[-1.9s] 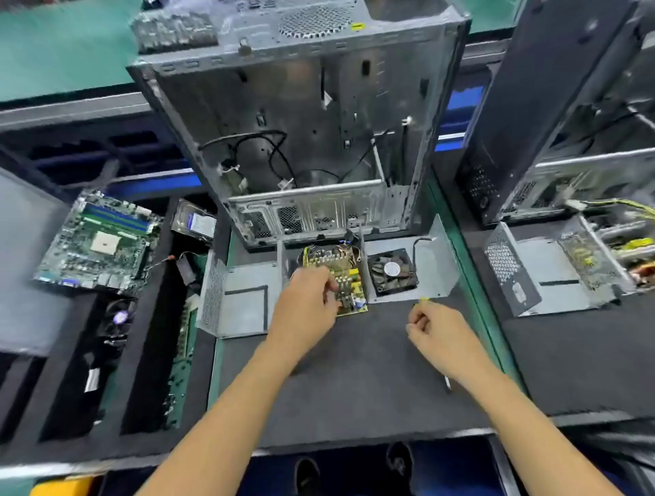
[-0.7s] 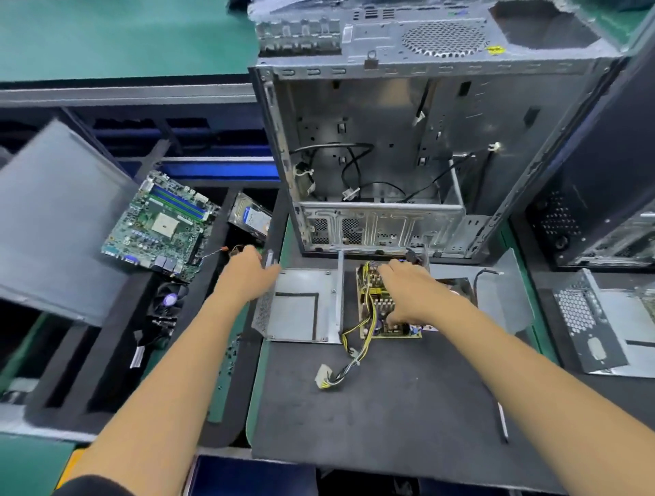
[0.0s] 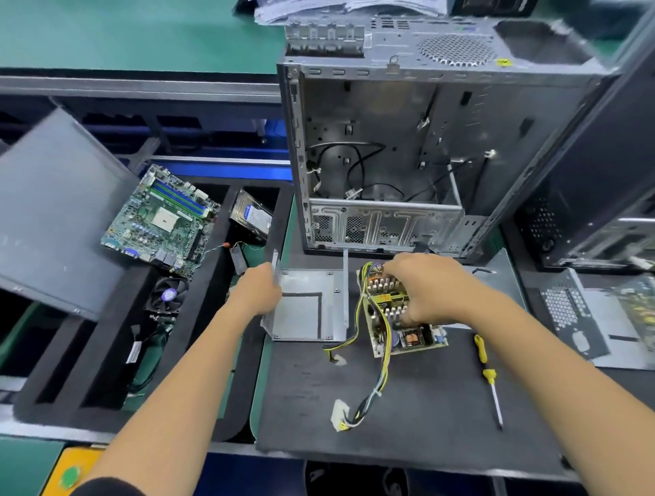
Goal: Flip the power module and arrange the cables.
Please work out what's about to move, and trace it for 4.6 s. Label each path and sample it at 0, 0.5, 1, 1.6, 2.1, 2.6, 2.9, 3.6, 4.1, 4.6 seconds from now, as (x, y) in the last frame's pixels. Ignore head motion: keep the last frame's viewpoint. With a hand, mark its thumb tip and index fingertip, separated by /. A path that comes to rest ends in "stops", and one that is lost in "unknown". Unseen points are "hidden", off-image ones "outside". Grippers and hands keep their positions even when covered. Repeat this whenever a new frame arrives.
power supply circuit board with yellow cables: (402, 312) (398, 296) (381, 298) (368, 301) (379, 289) (358, 296) (367, 303) (354, 319) (354, 335) (358, 340)
metal power supply housing base: (306, 303) (358, 338) stops
left hand: (269, 284)/(269, 284) (325, 317)/(315, 323) (292, 214)/(315, 243) (335, 220)/(339, 216) (306, 210)/(316, 252) (335, 327)/(327, 283) (301, 283)/(301, 258) (275, 269)/(278, 272) (276, 278)/(279, 268) (277, 299)/(293, 266)
right hand: (395, 319)/(388, 280) (390, 302)/(390, 241) (368, 308)/(367, 254) (394, 286)/(356, 271) (360, 289)/(380, 247) (341, 300)/(360, 260) (356, 308)/(361, 263) (342, 322)/(353, 290) (351, 342)/(357, 316) (347, 356)/(348, 308)

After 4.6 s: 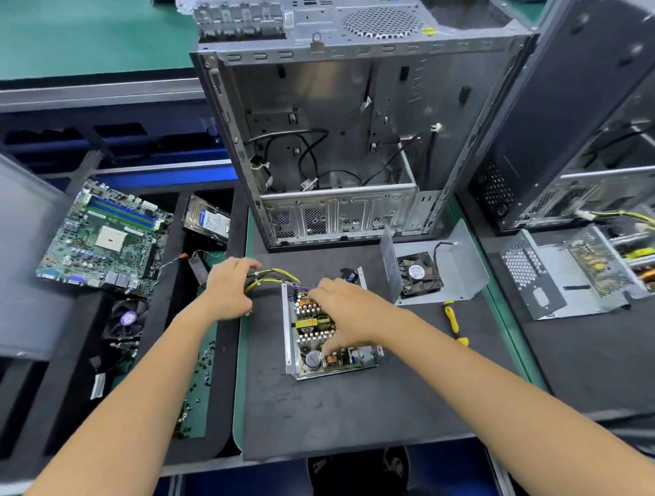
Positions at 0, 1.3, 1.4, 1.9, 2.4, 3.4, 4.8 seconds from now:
power supply circuit board with yellow cables: (332, 332) (330, 340) (322, 339) (306, 332) (318, 330) (321, 328) (333, 317)
metal power supply housing base: (332, 332) (330, 336) (328, 336) (312, 335) (323, 332) (329, 323) (329, 323)
left hand: (244, 305)/(257, 268) (291, 302)/(279, 325) (290, 296)/(283, 318) (290, 278)/(295, 285) (304, 272)/(307, 282) (279, 262)/(272, 260) (320, 265)/(312, 283)
right hand: (322, 352)/(317, 303) (313, 348)/(318, 315) (312, 349)/(320, 314) (317, 313)/(320, 308) (325, 315)/(322, 306) (326, 306)/(331, 309) (443, 308)/(445, 290)

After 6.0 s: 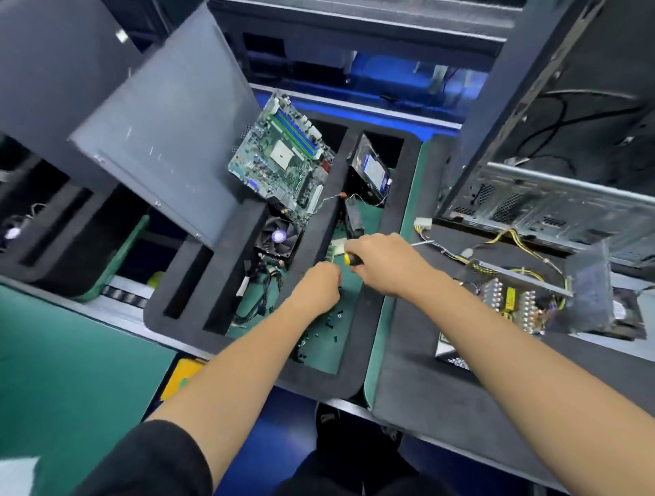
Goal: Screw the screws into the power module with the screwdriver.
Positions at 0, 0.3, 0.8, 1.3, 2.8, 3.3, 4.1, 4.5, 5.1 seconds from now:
yellow and black screwdriver: (370, 255) (380, 247) (385, 248) (392, 243) outside outside outside outside outside
left hand: (330, 282)/(334, 284) (317, 305)/(325, 300) (321, 296)/(327, 295) (334, 288)/(338, 287) (584, 306)/(598, 302) (578, 314)/(600, 316) (577, 339)/(583, 341) (562, 376)/(566, 366) (568, 356)/(576, 352)
right hand: (353, 261)/(356, 260) (360, 252)/(364, 253) (366, 253)/(373, 253) (368, 246)/(380, 246) outside outside outside (652, 323)/outside (639, 323)/outside

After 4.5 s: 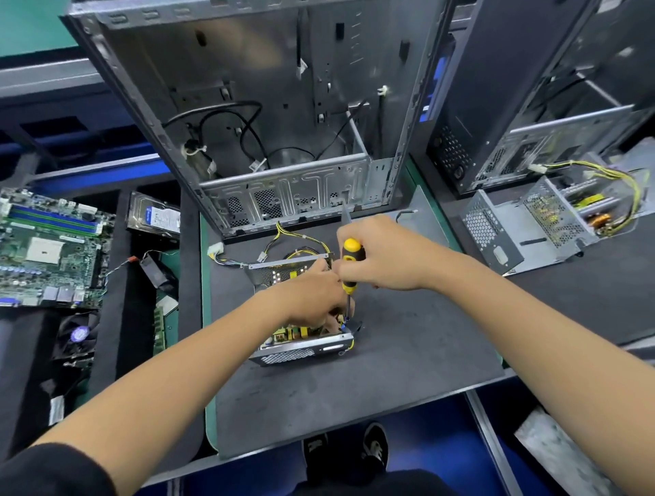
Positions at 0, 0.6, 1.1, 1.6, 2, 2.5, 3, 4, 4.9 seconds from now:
yellow and black screwdriver: (349, 279) (343, 281) (345, 276) (343, 272) (339, 272) (339, 277) (331, 280) (331, 291) (329, 293)
left hand: (346, 324)/(354, 312) (344, 305)/(354, 297) (337, 304)/(343, 301) (333, 299)/(325, 305) (331, 298)/(335, 299) (342, 303)/(347, 292) (321, 299)/(321, 302) (330, 293)/(325, 288) (327, 297)/(323, 295)
right hand: (334, 262)/(361, 259) (330, 266)/(355, 256) (332, 259)/(356, 251) (328, 255)/(354, 248) (324, 257)/(349, 246) (326, 265)/(349, 254) (318, 271)/(341, 262) (316, 283)/(334, 276) (316, 286)/(334, 281)

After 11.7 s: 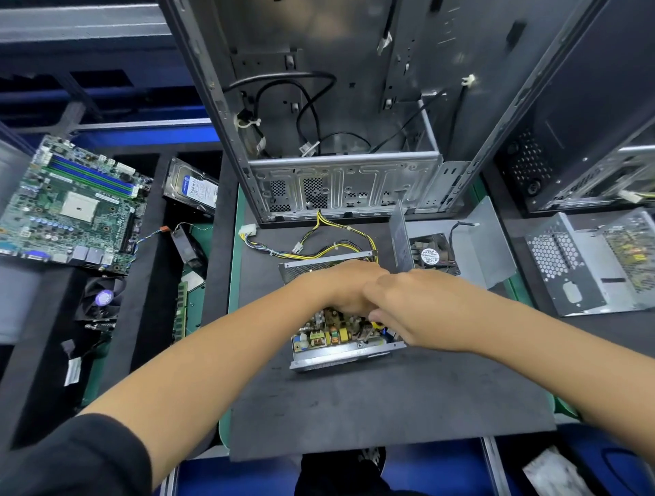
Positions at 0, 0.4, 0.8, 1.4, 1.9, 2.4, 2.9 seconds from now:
yellow and black screwdriver: (380, 321) (382, 319) (391, 307) (387, 259) (396, 260) (403, 249) (404, 241)
left hand: (374, 301)/(367, 299) (367, 296)/(364, 298) (373, 295)/(377, 296) (349, 308)/(341, 306) (359, 300)/(353, 303) (352, 279)/(352, 285) (344, 275)/(349, 283)
right hand: (362, 305)/(371, 297) (368, 303)/(376, 297) (383, 284)/(396, 287) (389, 233)/(399, 244) (401, 231)/(412, 245) (414, 219)/(420, 235) (416, 209)/(422, 227)

